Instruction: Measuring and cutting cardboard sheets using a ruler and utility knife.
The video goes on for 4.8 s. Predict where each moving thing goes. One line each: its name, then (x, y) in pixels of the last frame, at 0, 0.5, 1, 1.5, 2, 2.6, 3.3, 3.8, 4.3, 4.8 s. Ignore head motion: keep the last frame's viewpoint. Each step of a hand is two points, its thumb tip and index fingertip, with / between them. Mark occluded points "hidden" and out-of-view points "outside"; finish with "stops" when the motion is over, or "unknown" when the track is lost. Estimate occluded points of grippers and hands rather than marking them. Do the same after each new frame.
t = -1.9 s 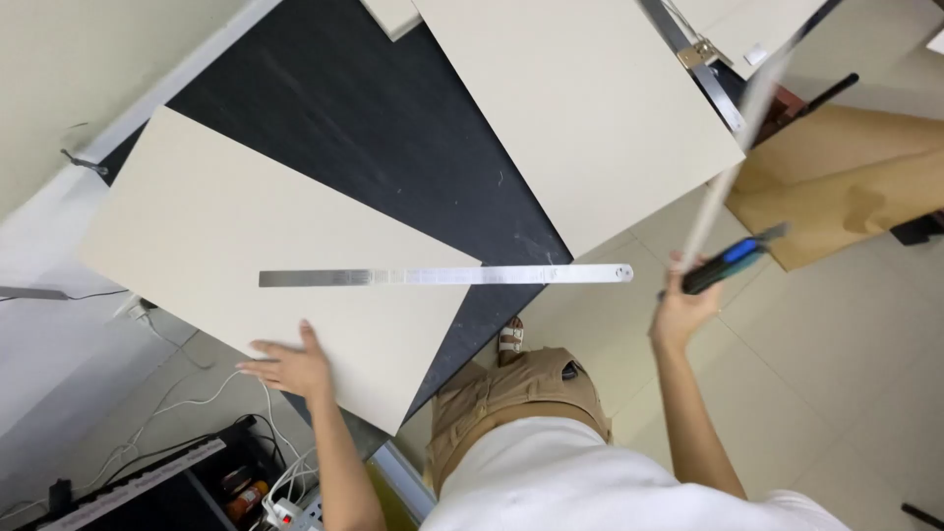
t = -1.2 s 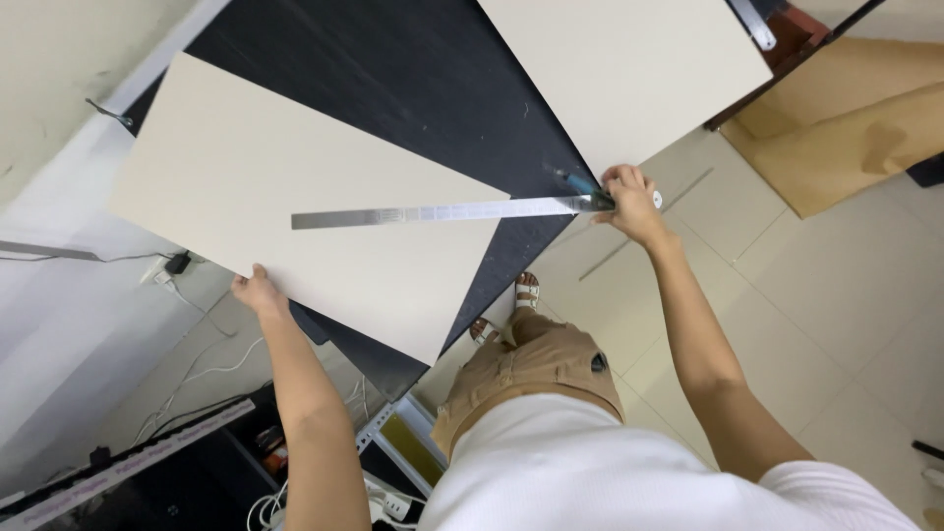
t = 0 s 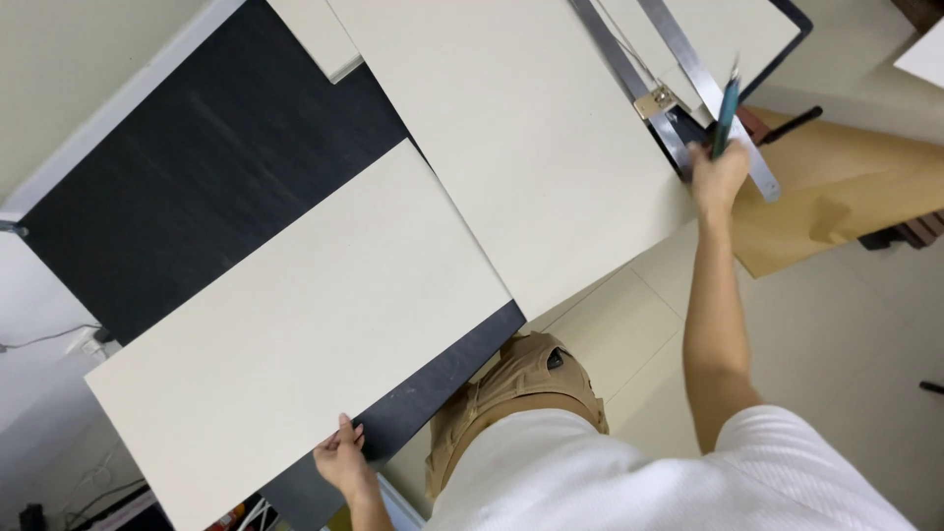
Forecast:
cream cardboard sheet: (302, 327) (301, 328) (301, 328) (301, 328) (301, 328) (301, 328) (276, 360) (291, 323) (288, 318) (308, 336)
cream cardboard sheet: (516, 125) (533, 144) (418, 198) (419, 161) (362, 133) (341, 148) stops
blue and black utility knife: (727, 111) (728, 129) (564, 243) (491, 219) (533, 215) (485, 314) (356, 385) (400, 327) (390, 322) (401, 330)
orange combination square with steel blade: hidden hidden (545, 222) (545, 222) (492, 205) (375, 320) (110, 497) (38, 433) (60, 402) (74, 453)
left hand: (339, 418)/(337, 437) (423, 273)/(431, 271) (303, 340)/(273, 350) (399, 276)/(364, 277) (321, 134)/(305, 115) (347, 338)/(371, 304) (164, 462)/(156, 451) (72, 401)/(75, 401) (102, 369)/(95, 383) (123, 417)/(112, 430)
right hand: (692, 142)/(709, 150) (681, 169)/(696, 153) (522, 286)/(534, 257) (465, 252)/(474, 236) (543, 251)/(548, 224) (436, 352)/(445, 315) (349, 419)/(349, 401) (391, 352)/(395, 348) (382, 348)/(388, 344) (399, 361)/(407, 355)

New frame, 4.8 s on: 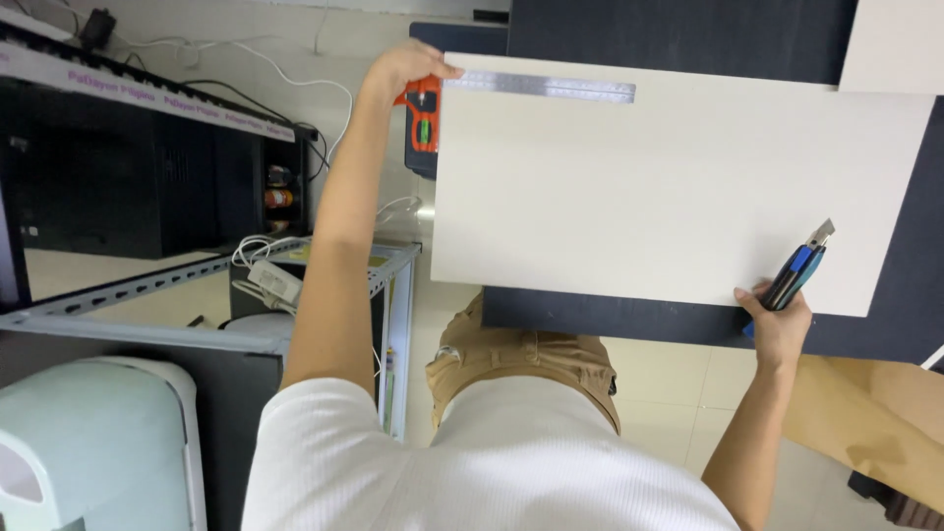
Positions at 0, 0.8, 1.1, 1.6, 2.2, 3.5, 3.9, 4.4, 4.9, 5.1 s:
cream cardboard sheet: (671, 184) (668, 221) (668, 221) (668, 221) (668, 221) (661, 247) (639, 217) (781, 264) (866, 244) (822, 223)
blue and black utility knife: (792, 276) (643, 181) (635, 172) (637, 177) (687, 234) (653, 331) (665, 344) (740, 394) outside outside
orange combination square with steel blade: (487, 83) (486, 150) (491, 146) (491, 146) (490, 178) (491, 282) (476, 312) (485, 327) (448, 278) (456, 257)
left hand: (463, 76)/(442, 76) (454, 129)/(426, 134) (458, 127)/(433, 131) (459, 124)/(438, 127) (457, 159)/(431, 122) (451, 262)/(441, 247) (430, 289)/(423, 277) (430, 301)/(426, 273) (397, 252)/(385, 253) (410, 243)/(399, 241)
right hand: (740, 291)/(760, 295) (644, 209)/(660, 169) (638, 204)/(651, 162) (654, 221)/(645, 165) (633, 264)/(708, 228) (635, 355)/(668, 330) (646, 322)/(655, 322) (716, 363)/(718, 357) outside (942, 170)/outside

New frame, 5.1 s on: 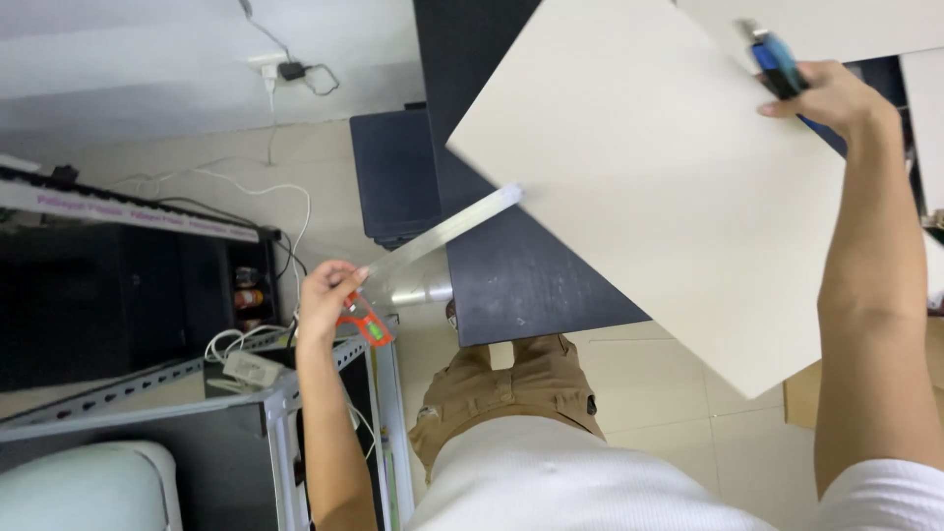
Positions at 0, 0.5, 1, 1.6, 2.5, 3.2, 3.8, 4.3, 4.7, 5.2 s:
cream cardboard sheet: (693, 170) (608, 225) (602, 227) (600, 238) (600, 238) (600, 238) (600, 238) (600, 238) (602, 233) (655, 86)
blue and black utility knife: (785, 74) (599, 119) (636, 162) (558, 189) (650, 259) (581, 322) (581, 321) (692, 306) (836, 273) (925, 144)
orange combination square with steel blade: (401, 257) (426, 207) (430, 188) (431, 187) (438, 245) (455, 321) (455, 321) (452, 322) (448, 327) (490, 161)
left hand: (365, 271)/(355, 273) (394, 212)/(384, 206) (405, 188)/(396, 177) (407, 186)/(392, 187) (415, 244)/(385, 212) (427, 324)/(403, 296) (425, 324)/(404, 301) (421, 323)/(407, 309) (424, 322)/(414, 324) (463, 157)/(448, 159)
right hand: (763, 112)/(761, 81) (604, 140)/(600, 112) (624, 182)/(634, 171) (576, 222)/(561, 178) (612, 293)/(665, 257) (588, 357)/(586, 324) (596, 364)/(582, 323) (686, 335)/(688, 315) (803, 270)/(812, 274) (875, 133)/(905, 135)

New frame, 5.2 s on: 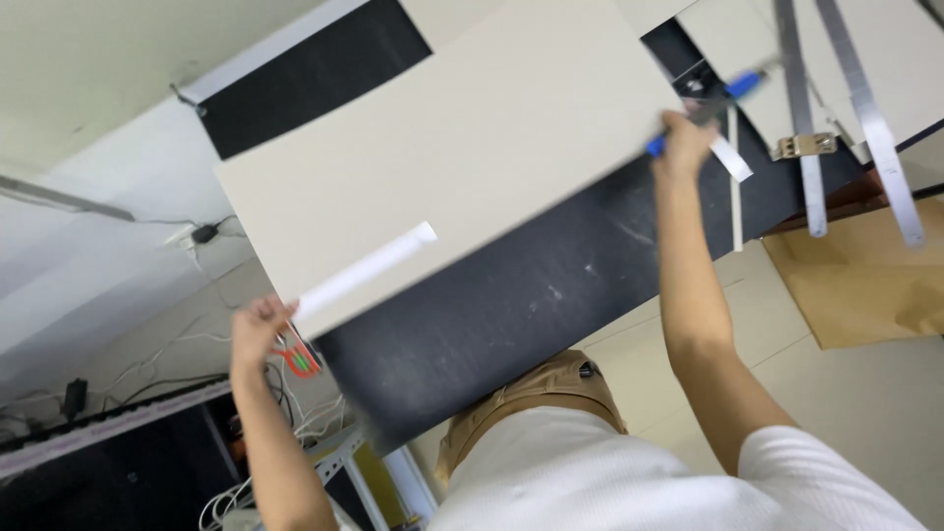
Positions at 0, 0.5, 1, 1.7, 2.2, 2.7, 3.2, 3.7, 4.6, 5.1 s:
cream cardboard sheet: (465, 148) (399, 69) (409, 106) (409, 106) hidden hidden hidden hidden hidden hidden
cream cardboard sheet: (649, 12) (649, 12) outside (605, 226) (486, 288) (467, 301) (439, 318) (439, 318) (475, 313) (440, 319)
blue and black utility knife: (712, 106) (688, 12) outside (657, 330) (522, 380) (513, 377) (434, 311) (388, 295) (501, 322) (451, 303)
orange combination square with steel blade: (327, 292) (317, 232) (378, 203) (285, 339) (280, 359) (300, 327) (307, 320) (302, 323) (367, 432) (347, 435)
left hand: (295, 304)/(285, 310) (299, 247)/(293, 243) (371, 214)/(368, 208) (283, 362)/(282, 351) (261, 374)/(255, 371) (279, 335)/(270, 324) (288, 331)/(275, 327) (283, 330)/(271, 328) (340, 443)/(313, 416) (324, 443)/(308, 443)
right hand: (665, 113)/(693, 104) (654, 23)/(671, 11) outside (608, 322)/(651, 320) (493, 395)/(523, 370) (490, 393)/(511, 386) (440, 339)/(441, 313) (406, 314)/(388, 281) (483, 350)/(508, 321) (434, 316)/(446, 314)

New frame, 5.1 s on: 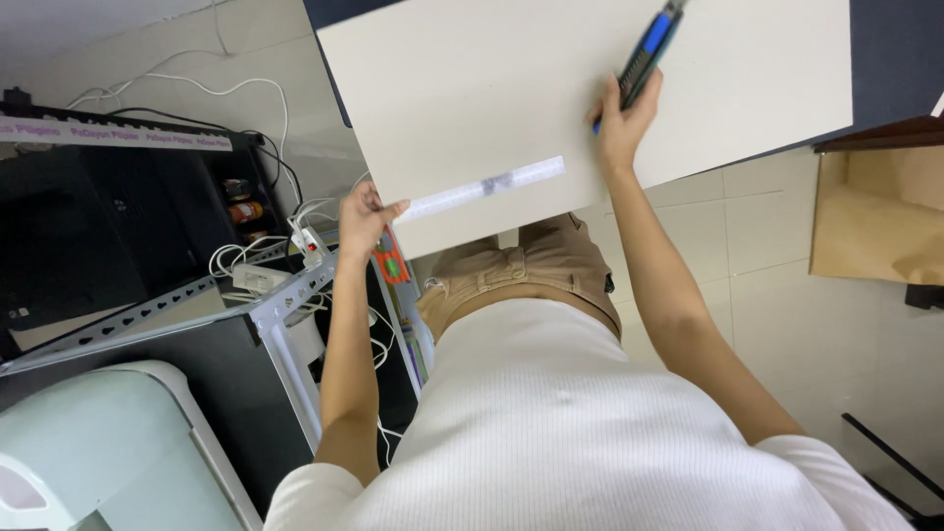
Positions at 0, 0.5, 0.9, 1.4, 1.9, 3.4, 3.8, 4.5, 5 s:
cream cardboard sheet: (590, 91) (580, 84) (571, 94) (569, 101) (569, 101) (558, 67) (617, 52) (612, 62) (607, 68)
blue and black utility knife: (645, 59) (677, 75) (650, 90) (568, 177) (565, 175) (653, 150) (704, 161) (609, 26) outside
orange combination square with steel blade: (435, 202) (416, 168) (420, 183) (428, 194) (424, 190) (424, 197) (432, 202) (294, 129) (317, 111)
left hand: (408, 203)/(389, 199) (388, 167)/(366, 162) (391, 192)/(359, 156) (398, 200)/(379, 186) (397, 194)/(386, 183) (397, 196)/(383, 185) (404, 207)/(392, 193) (267, 156)/(257, 168) (294, 130)/(282, 139)
right hand: (612, 74)/(627, 75) (651, 82)/(663, 92) (624, 101)/(630, 95) (580, 213)/(578, 171) (573, 208)/(577, 167) (620, 138)/(633, 142) (665, 133)/(679, 137) unknown

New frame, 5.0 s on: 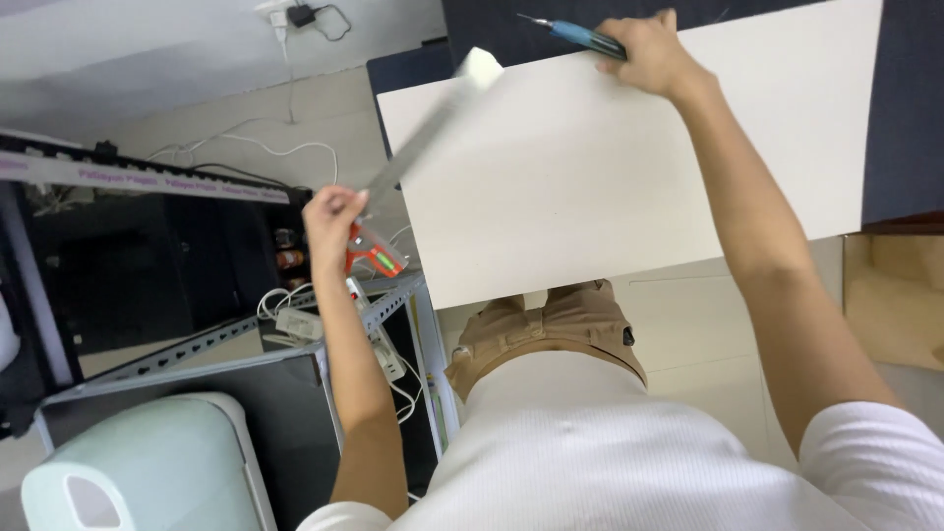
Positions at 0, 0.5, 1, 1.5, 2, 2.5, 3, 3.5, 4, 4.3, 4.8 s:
blue and black utility knife: (578, 35) (682, 101) (642, 123) (578, 119) (627, 158) (740, 248) (757, 220) (736, 173) (734, 176) (731, 179) (718, 176)
orange combination square with steel blade: (386, 180) (435, 141) (444, 123) (446, 125) (445, 125) (431, 219) (464, 237) (469, 221) (466, 231) (474, 231) (476, 230)
left hand: (365, 195)/(355, 202) (414, 140)/(396, 112) (420, 122)/(409, 111) (422, 124)/(409, 121) (421, 126)/(408, 113) (413, 226)/(399, 213) (437, 240)/(432, 236) (446, 227)/(437, 209) (443, 234)/(434, 211) (452, 233)/(443, 207) (455, 231)/(443, 210)
right hand: (601, 72)/(601, 52) (664, 125)/(670, 119) (637, 148)/(653, 115) (596, 153)/(587, 106) (618, 186)/(644, 156) (696, 246)/(720, 250) (707, 218)/(743, 215) (691, 194)/(718, 193) (690, 193)/(718, 194) (689, 192)/(716, 191) (682, 194)/(709, 197)

